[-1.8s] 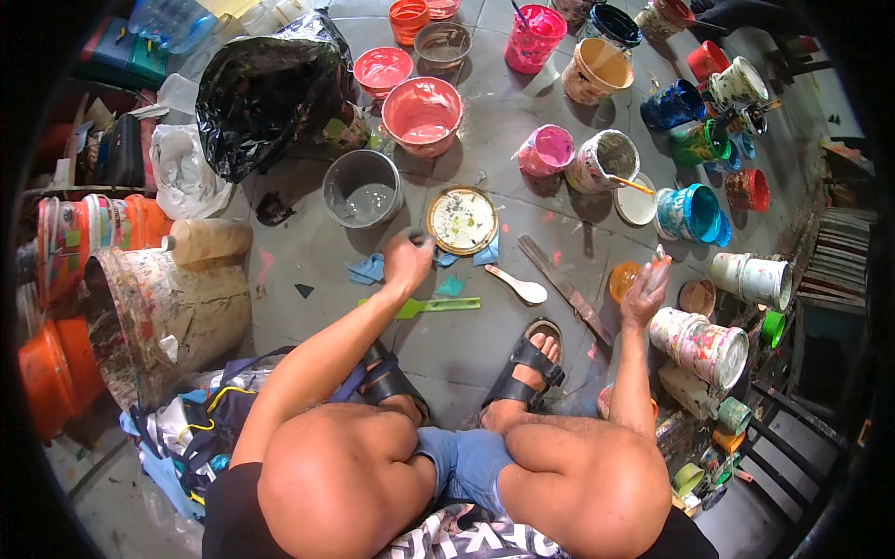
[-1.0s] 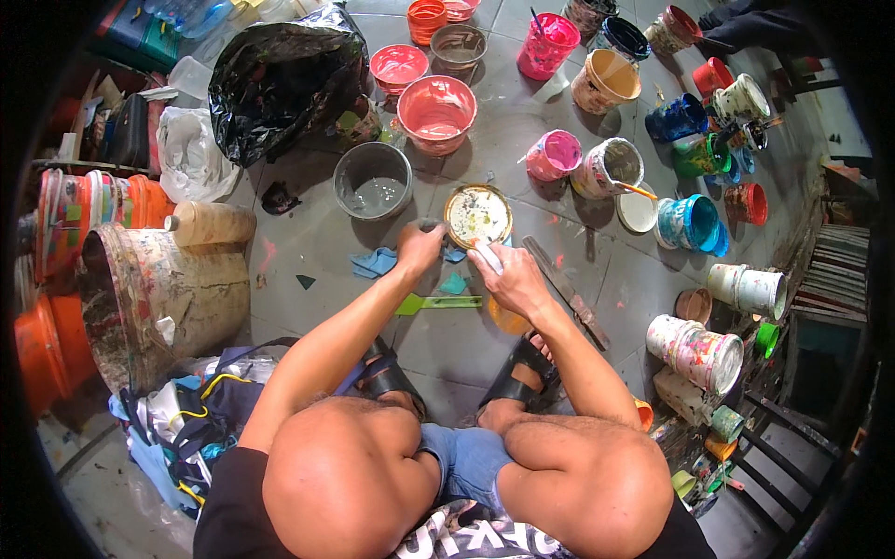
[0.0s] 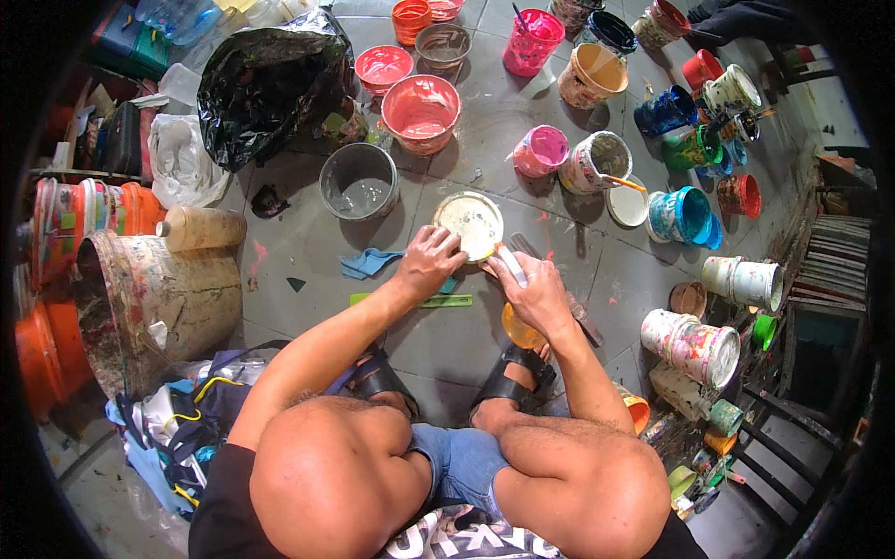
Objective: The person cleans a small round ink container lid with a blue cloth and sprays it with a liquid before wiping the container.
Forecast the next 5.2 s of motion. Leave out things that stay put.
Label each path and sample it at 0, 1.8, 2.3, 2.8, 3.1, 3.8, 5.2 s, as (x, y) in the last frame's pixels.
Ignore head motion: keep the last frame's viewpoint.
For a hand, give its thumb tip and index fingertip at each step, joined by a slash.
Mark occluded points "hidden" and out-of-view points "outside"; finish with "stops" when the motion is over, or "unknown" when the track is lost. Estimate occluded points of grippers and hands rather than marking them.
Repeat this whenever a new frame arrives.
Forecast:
round paint-stained lid: (468, 226) (466, 246) (463, 244) (429, 291) (368, 295) (302, 282) (433, 270)
blue cloth: (372, 263) (372, 263) (372, 263) (372, 263) (372, 263) (390, 258) (461, 242)
orange spray bottle: (520, 310) (529, 334) (536, 331) (622, 267) (630, 274) stops
left hand: (455, 263)/(460, 255) (426, 227)/(441, 235) (424, 228)/(439, 238) (396, 263)/(401, 272) (318, 282)/(330, 285) (263, 290)/(272, 286) (403, 261)/(414, 260)
right hand: (491, 261)/(503, 268) (495, 292)/(517, 297) (513, 293)/(526, 286) (631, 256)/(666, 254) (614, 262)/(646, 270) (415, 262)/(421, 249) (451, 249)/(447, 225)

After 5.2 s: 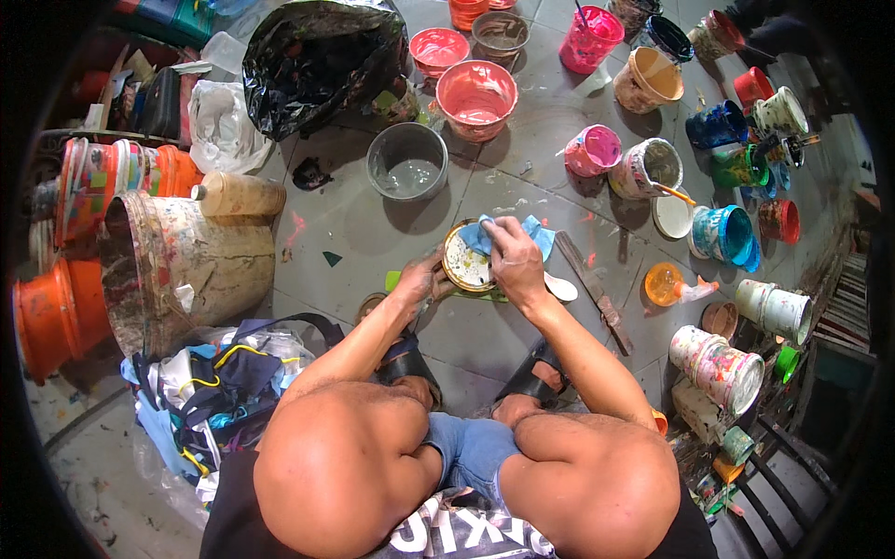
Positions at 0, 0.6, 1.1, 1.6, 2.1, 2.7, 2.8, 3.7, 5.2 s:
round paint-stained lid: (474, 259) (473, 250) (468, 252) (471, 252) (471, 255) (471, 273) (471, 275) (464, 287) (471, 296)
blue cloth: (506, 233) (520, 234) (520, 238) (514, 247) (515, 250) (523, 242) (523, 242) (516, 262) (525, 285)
left hand: (444, 247)/(454, 247) (458, 248)/(464, 242) (454, 237)/(461, 240) (439, 250)/(447, 254) (442, 253)/(447, 256) (454, 260)/(454, 251) (451, 260)/(451, 251) (438, 254)/(448, 261) (450, 253)/(457, 284)
right hand: (494, 239)/(493, 215) (486, 240)/(487, 226) (466, 239)/(467, 228) (454, 284)/(450, 274) (471, 295)/(463, 286) (483, 241)/(487, 238) (487, 244)/(491, 242) (491, 300)/(499, 296) (485, 295)/(480, 283)

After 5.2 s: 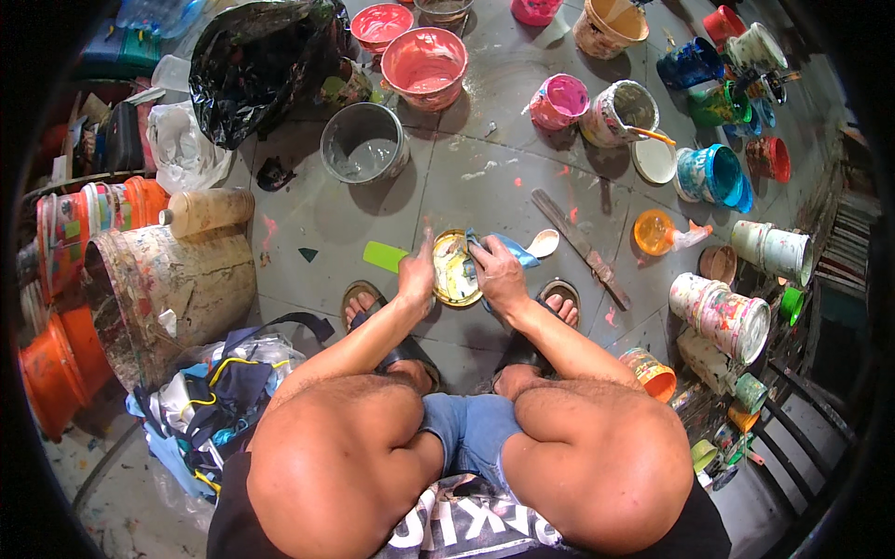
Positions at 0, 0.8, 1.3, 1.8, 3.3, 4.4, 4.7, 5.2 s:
round paint-stained lid: (456, 268) (453, 261) (444, 262) (450, 258) (452, 212) stops
blue cloth: (509, 250) (506, 253) (503, 262) (511, 259) (534, 235) (478, 258) (493, 232) (456, 241)
left hand: (428, 228)/(441, 258) (421, 226)/(435, 254) (413, 225)/(416, 229) (422, 221)/(431, 231) (465, 256)/(465, 219) (453, 225)/(486, 250) (444, 228)/(484, 243) (429, 198)/(483, 206)
right hand: (469, 265)/(463, 254) (456, 268)/(445, 256) (470, 280)/(476, 278) (456, 265)/(458, 257) (562, 211)/(563, 197) (477, 253)/(483, 239) (501, 221)/(502, 220) (455, 223)/(467, 203)

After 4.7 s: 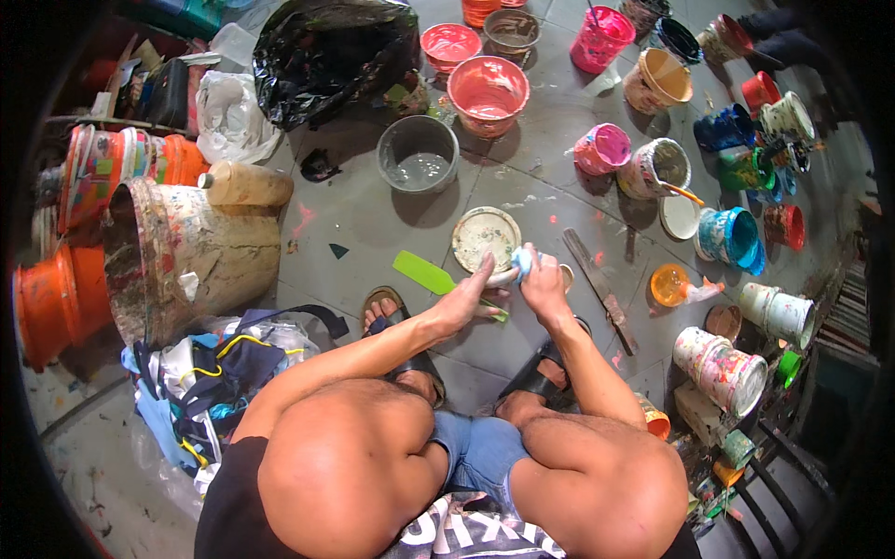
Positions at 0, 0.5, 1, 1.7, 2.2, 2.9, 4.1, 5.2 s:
blue cloth: (520, 263) (488, 265) (513, 228) (494, 266) (508, 255) (497, 266) (501, 262) (496, 273)
left hand: (480, 251)/(511, 272) (471, 220)/(516, 237) (444, 177)/(527, 198) (437, 185)/(506, 193) (439, 182)/(506, 188) (456, 197)/(520, 209) (471, 202)/(526, 218) (452, 211)/(512, 225)
right hand: (529, 254)/(530, 253) (490, 248)/(504, 231) (523, 231)/(527, 218) (495, 274)/(497, 263) (507, 261)/(507, 244) (502, 266)/(509, 255) (492, 260)/(504, 250) (494, 279)/(497, 261)

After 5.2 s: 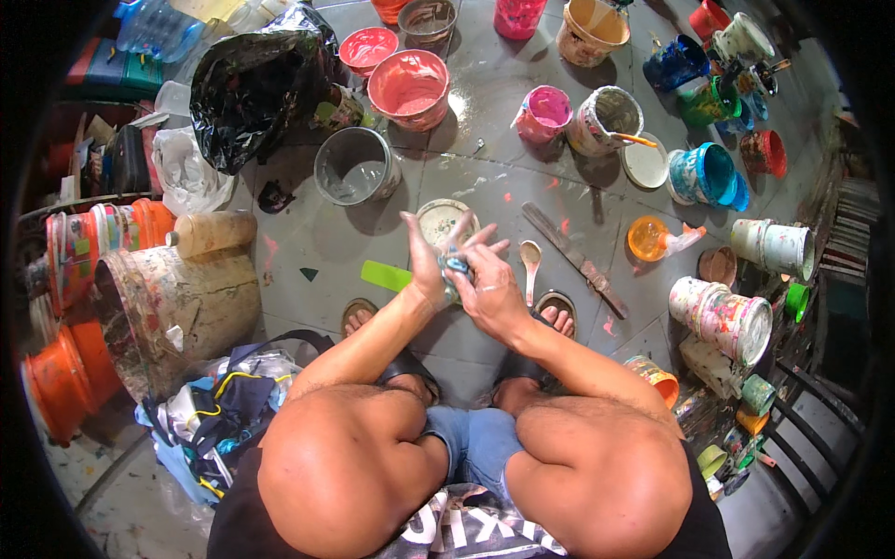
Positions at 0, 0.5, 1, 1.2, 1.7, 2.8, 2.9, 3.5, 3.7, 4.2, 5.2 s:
round paint-stained lid: (446, 229) (446, 229) (422, 236) (429, 233) (447, 243) (457, 242) (458, 242) (453, 257) (453, 260) (459, 272) (453, 271)
blue cloth: (454, 264) (475, 229) (477, 224) (479, 225) (453, 274) (436, 245) (434, 243) (468, 234) (476, 241) (461, 242) (442, 231)
left hand: (398, 212)/(468, 211) (420, 234)/(405, 232) (416, 226)/(420, 234) (420, 231)/(420, 231) (426, 244)/(423, 239) (436, 254)/(434, 242) (435, 254)/(434, 241) (440, 252)/(437, 241) (441, 252)/(439, 241) (440, 255)/(439, 244) (428, 246)/(432, 234)
right hand: (453, 271)/(453, 252) (484, 240)/(485, 221) (481, 231)/(484, 223) (485, 232)/(488, 222) (450, 286)/(449, 272) (447, 258)/(447, 239) (444, 260)/(442, 241) (481, 251)/(478, 235) (478, 258)/(479, 239) (462, 258)/(464, 243) (458, 241)/(454, 226)

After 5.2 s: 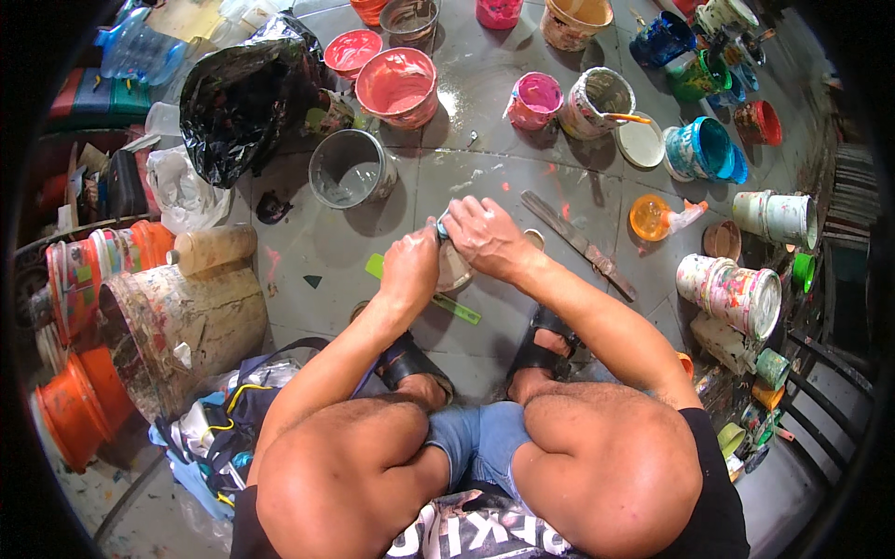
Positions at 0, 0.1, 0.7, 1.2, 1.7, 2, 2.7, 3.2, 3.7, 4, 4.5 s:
round paint-stained lid: (453, 261) (451, 260) (441, 255) (450, 257) (451, 255) (450, 259) (444, 228) (454, 237) (458, 253) (455, 249) (452, 256)
blue cloth: (443, 226) (444, 221) (460, 221) (440, 216) (463, 197) (441, 214) (480, 219) (479, 188) (442, 184) (453, 189) (436, 197)
left hand: (430, 243)/(433, 230) (423, 244)/(427, 222) (410, 247)/(418, 219) (425, 245)/(427, 227) (434, 238)/(428, 228) (433, 239)/(431, 234) (425, 229)/(422, 221) (442, 226)/(436, 214) stops
right hand: (460, 235)/(455, 221) (458, 234)/(457, 219) (465, 236)/(471, 213) (458, 231)/(447, 212) (472, 220)/(476, 202) (458, 231)/(457, 217) (470, 230)/(476, 227) (482, 222)/(486, 202) (446, 212)/(451, 200) (454, 210)/(460, 199) (443, 214)/(449, 204)

